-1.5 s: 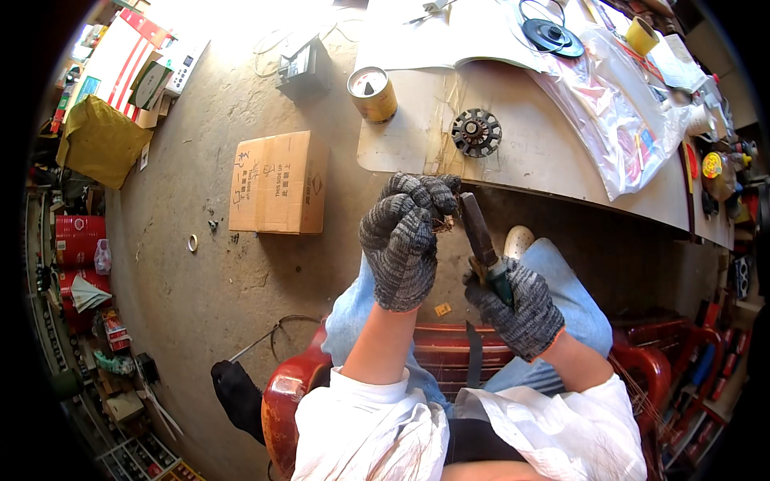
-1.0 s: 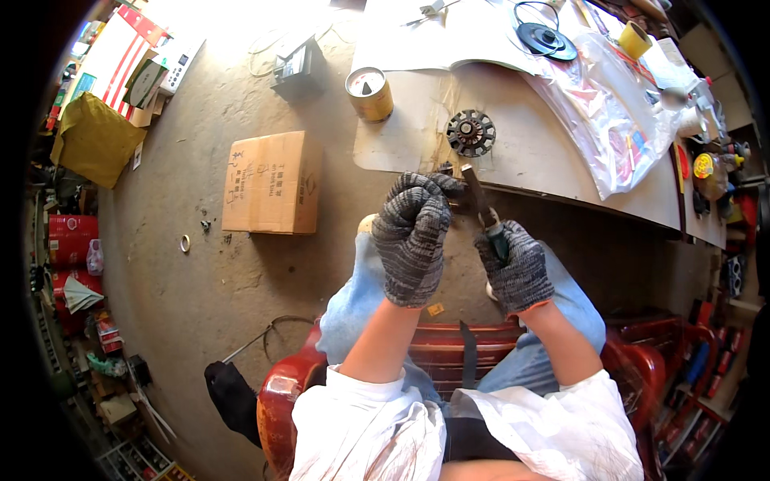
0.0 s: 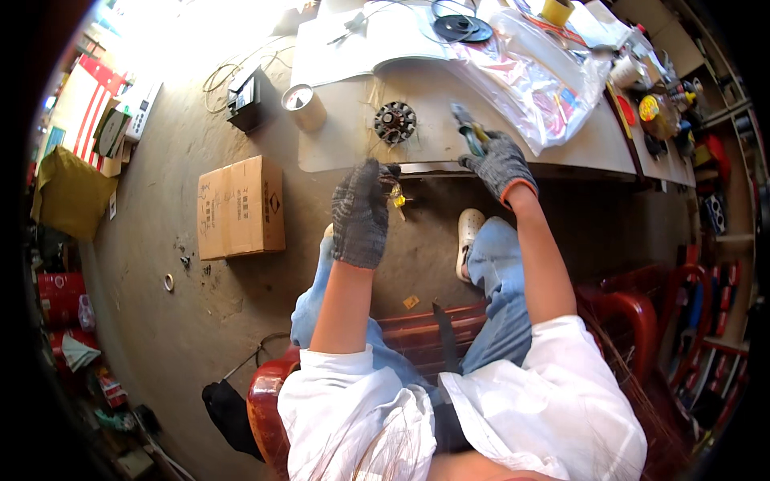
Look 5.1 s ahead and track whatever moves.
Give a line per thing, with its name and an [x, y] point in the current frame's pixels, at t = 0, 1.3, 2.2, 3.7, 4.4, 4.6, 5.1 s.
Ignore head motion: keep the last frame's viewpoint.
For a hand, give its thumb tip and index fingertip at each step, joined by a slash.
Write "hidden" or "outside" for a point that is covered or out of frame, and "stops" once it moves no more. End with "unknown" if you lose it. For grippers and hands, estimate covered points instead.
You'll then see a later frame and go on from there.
green-handled pliers: [473, 133] [450, 121] stops
copper wire bundle: [387, 180] [377, 196] [351, 189] [359, 218] [347, 218] [357, 202] [356, 213]
left hand: [363, 167]/[376, 170] [361, 191]/[372, 188] [316, 184]/[336, 181] [339, 223]/[348, 203] [333, 211]/[345, 203] [340, 190]/[361, 205] [340, 194]/[347, 189]
right hand: [464, 159]/[484, 142] [326, 328]/[301, 304] [330, 194]/[331, 161] [392, 145]/[366, 147] [393, 142]/[381, 141] [402, 140]/[390, 140] [402, 134]/[391, 132]

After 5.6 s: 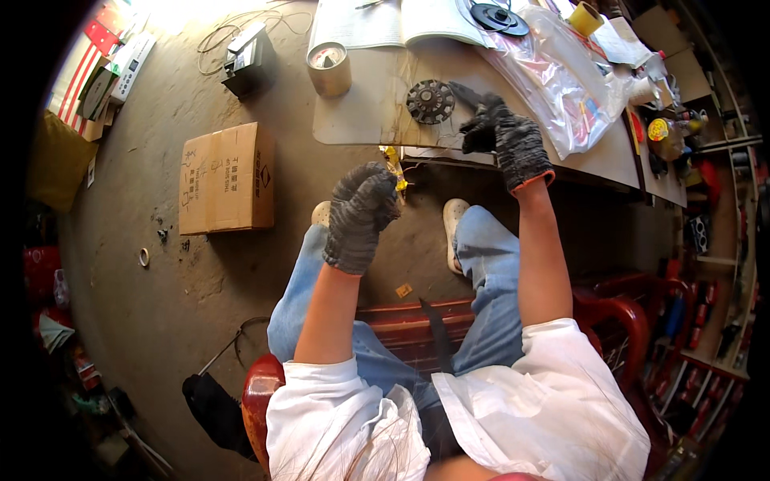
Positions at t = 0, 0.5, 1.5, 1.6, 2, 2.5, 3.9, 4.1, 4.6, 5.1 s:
green-handled pliers: [476, 102] [490, 116] [376, 213] [385, 218] [400, 240] [403, 238] [412, 242] [396, 268] [400, 281] [406, 284]
copper wire bundle: [367, 196] [340, 195] [295, 235] [300, 239] [323, 240] [317, 239] [301, 239] [292, 210] [296, 215] [284, 215]
left hand: [379, 175]/[379, 178] [304, 163]/[316, 179] [268, 213]/[270, 230] [272, 223]/[274, 218] [309, 241]/[308, 209] [304, 244]/[302, 217] [288, 227]/[295, 210] [252, 179]/[268, 188] [255, 177]/[279, 194] [237, 185]/[259, 196]
right hand: [492, 123]/[485, 101] [489, 134]/[505, 125] [413, 270]/[394, 220] [415, 274]/[395, 226] [426, 285]/[408, 242] [429, 285]/[411, 240] [430, 281]/[424, 260] [419, 313]/[417, 295] [424, 327]/[409, 304] [434, 334]/[411, 317]

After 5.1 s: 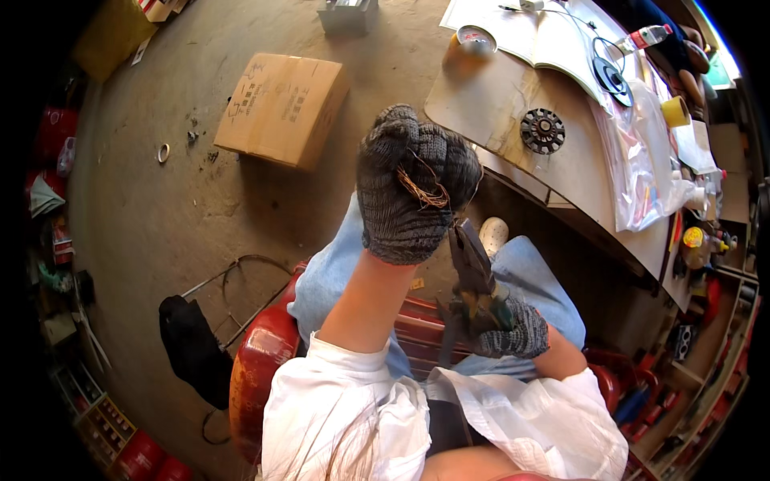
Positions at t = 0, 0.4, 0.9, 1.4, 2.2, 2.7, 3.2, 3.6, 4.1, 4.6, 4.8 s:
green-handled pliers: [479, 296] [492, 288] [499, 277] [504, 268] [509, 267] [504, 259] [516, 257] [507, 261] stops
copper wire bundle: [422, 189] [445, 163] [470, 143] [479, 142] [478, 145] [477, 147] [465, 139] [472, 146] [474, 147] stops
left hand: [378, 129]/[397, 154] [424, 142]/[436, 142] [482, 170]/[462, 122] [484, 162]/[480, 130] [480, 164]/[474, 132] [485, 180]/[470, 131] [472, 174]/[457, 115] [480, 179]/[465, 119] [479, 182]/[464, 120] [481, 181]/[465, 121] [490, 176]/[474, 128]
right hand: [469, 346]/[450, 322] [471, 345]/[458, 305] [472, 327]/[470, 302] [474, 320]/[475, 278] [478, 321]/[479, 272] [478, 308]/[479, 272] [485, 303]/[484, 274] [474, 313]/[477, 272] [473, 312]/[477, 272] [475, 309]/[478, 274] [477, 303]/[476, 271]

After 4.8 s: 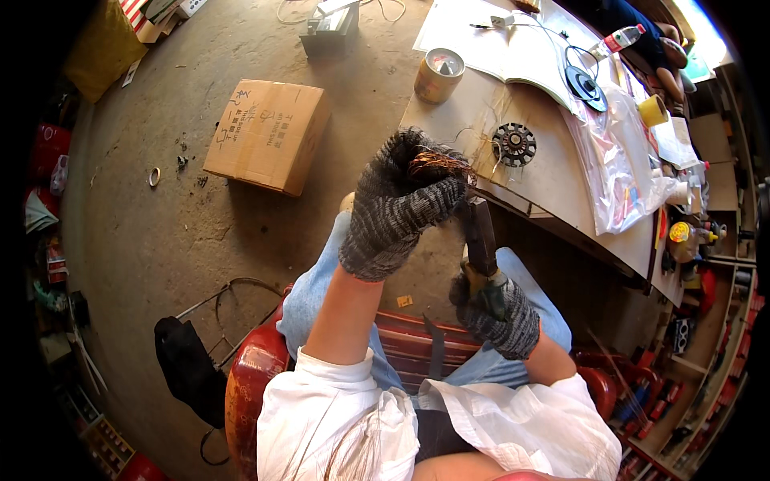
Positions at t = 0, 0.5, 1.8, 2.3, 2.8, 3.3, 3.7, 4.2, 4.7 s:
green-handled pliers: [485, 274] [488, 272] [492, 264] [491, 261] [489, 270] [493, 269] [492, 265] [494, 250] [495, 253]
copper wire bundle: [442, 164] [451, 165] [452, 192] [457, 201] [438, 178] [445, 185] [451, 192] [461, 171] [451, 165]
left hand: [454, 193]/[436, 149] [461, 182]/[455, 159] [468, 210]/[452, 178] [466, 215]/[456, 192] [455, 206]/[436, 160] [456, 217]/[446, 159] [459, 211]/[457, 170] [468, 186]/[466, 166] [455, 179]/[453, 160]
right hand: [455, 313]/[453, 284] [489, 335]/[453, 285] [465, 314]/[462, 268] [467, 314]/[463, 276] [469, 318]/[460, 280] [475, 318]/[462, 276] [471, 311]/[464, 275] [461, 278]/[472, 244] [464, 294]/[469, 254]

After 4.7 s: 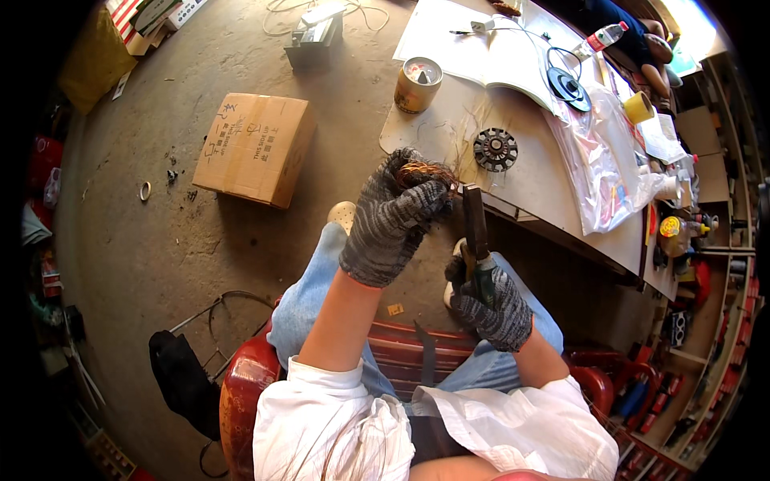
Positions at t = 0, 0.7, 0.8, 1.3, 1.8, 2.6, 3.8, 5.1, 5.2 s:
copper wire bundle: [428, 174] [431, 178] [431, 178] [435, 179] [434, 179] [433, 179] [427, 179] [416, 165] [424, 163]
left hand: [433, 188]/[431, 169] [447, 199]/[435, 170] [447, 200]/[435, 171] [447, 203]/[434, 162] [446, 203]/[432, 163] [446, 199]/[434, 169] [437, 196]/[430, 166] [428, 178]/[417, 157] [434, 179]/[421, 156]
right hand: [449, 300]/[453, 261] [449, 305]/[455, 271] [450, 305]/[456, 271] [451, 296]/[454, 269] [453, 299]/[457, 270] [447, 282]/[459, 259] [457, 302]/[449, 262] [447, 303]/[452, 289] [448, 295]/[457, 282]

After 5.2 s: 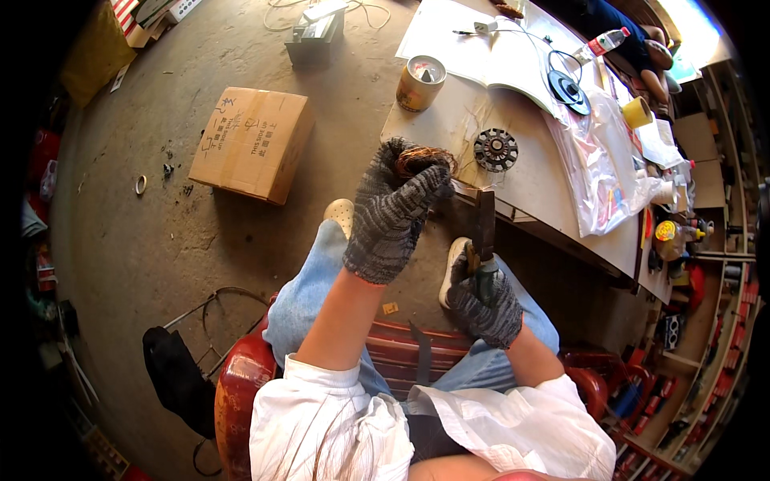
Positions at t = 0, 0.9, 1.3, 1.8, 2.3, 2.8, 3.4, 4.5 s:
green-handled pliers: [482, 260] [477, 260] [469, 266] [477, 260] [479, 266] [480, 264] [471, 258] [495, 244]
copper wire bundle: [426, 161] [429, 171] [424, 166] [427, 181] [437, 190] [441, 192] [432, 178] [432, 169]
left hand: [436, 177]/[423, 154] [456, 189]/[434, 169] [451, 185]/[429, 161] [445, 192]/[425, 176] [453, 199]/[440, 186] [452, 200]/[439, 189] [456, 190]/[435, 175] [451, 190]/[437, 162]
right hand: [446, 294]/[454, 281] [437, 280]/[456, 257] [434, 295]/[443, 270] [464, 300]/[445, 281] [478, 308]/[446, 294] [469, 306]/[455, 303] [451, 297]/[437, 274] [466, 278]/[458, 266]

